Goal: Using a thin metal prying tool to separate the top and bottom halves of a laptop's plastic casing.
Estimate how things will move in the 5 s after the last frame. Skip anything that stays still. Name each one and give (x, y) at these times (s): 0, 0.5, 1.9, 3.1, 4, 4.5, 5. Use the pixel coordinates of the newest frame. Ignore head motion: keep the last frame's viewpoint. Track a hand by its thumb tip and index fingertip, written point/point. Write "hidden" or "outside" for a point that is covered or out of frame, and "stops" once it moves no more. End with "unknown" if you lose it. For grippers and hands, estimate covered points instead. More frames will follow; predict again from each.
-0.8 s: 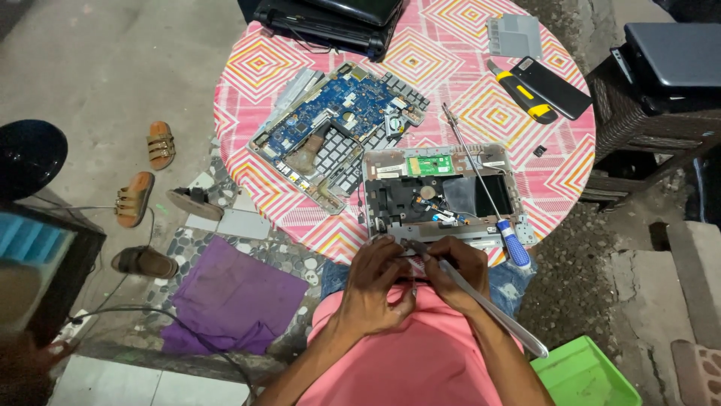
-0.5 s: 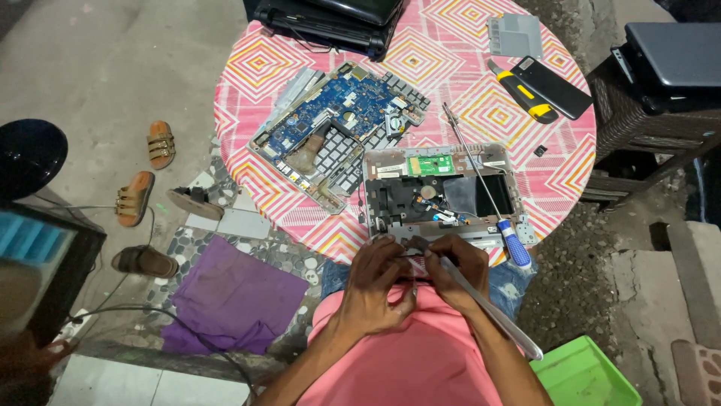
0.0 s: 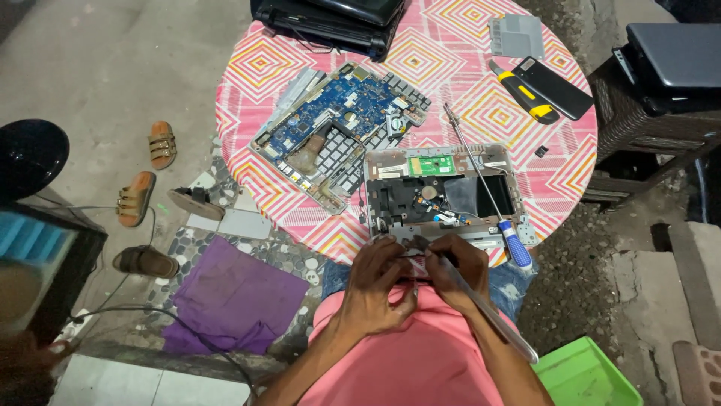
long thin metal prying tool: (477, 300) (482, 297) (475, 304) (492, 297) (484, 302) (484, 302) (461, 303)
left hand: (411, 282)/(408, 270) (411, 282)/(408, 268) (411, 282)/(408, 268) (416, 282)/(413, 251) (420, 278)/(417, 254) (409, 272)/(411, 253) (412, 271)/(410, 247)
right hand: (433, 253)/(434, 253) (432, 256)/(431, 254) (435, 254)/(435, 252) (446, 241)/(436, 237) (452, 248)/(447, 240) (455, 245)/(449, 240) (427, 245)/(426, 235)

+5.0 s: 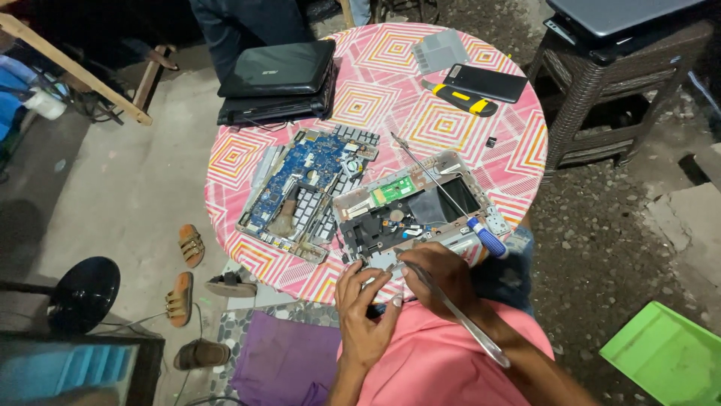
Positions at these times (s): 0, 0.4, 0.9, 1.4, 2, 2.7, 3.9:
long thin metal prying tool: (455, 312) (457, 310) (466, 299) (463, 280) stops
right hand: (407, 267)/(403, 258) (409, 266)/(403, 259) (406, 275)/(398, 265) (407, 272)/(394, 272) (407, 273)/(395, 272) (410, 277)/(400, 276) (407, 277)/(401, 275)

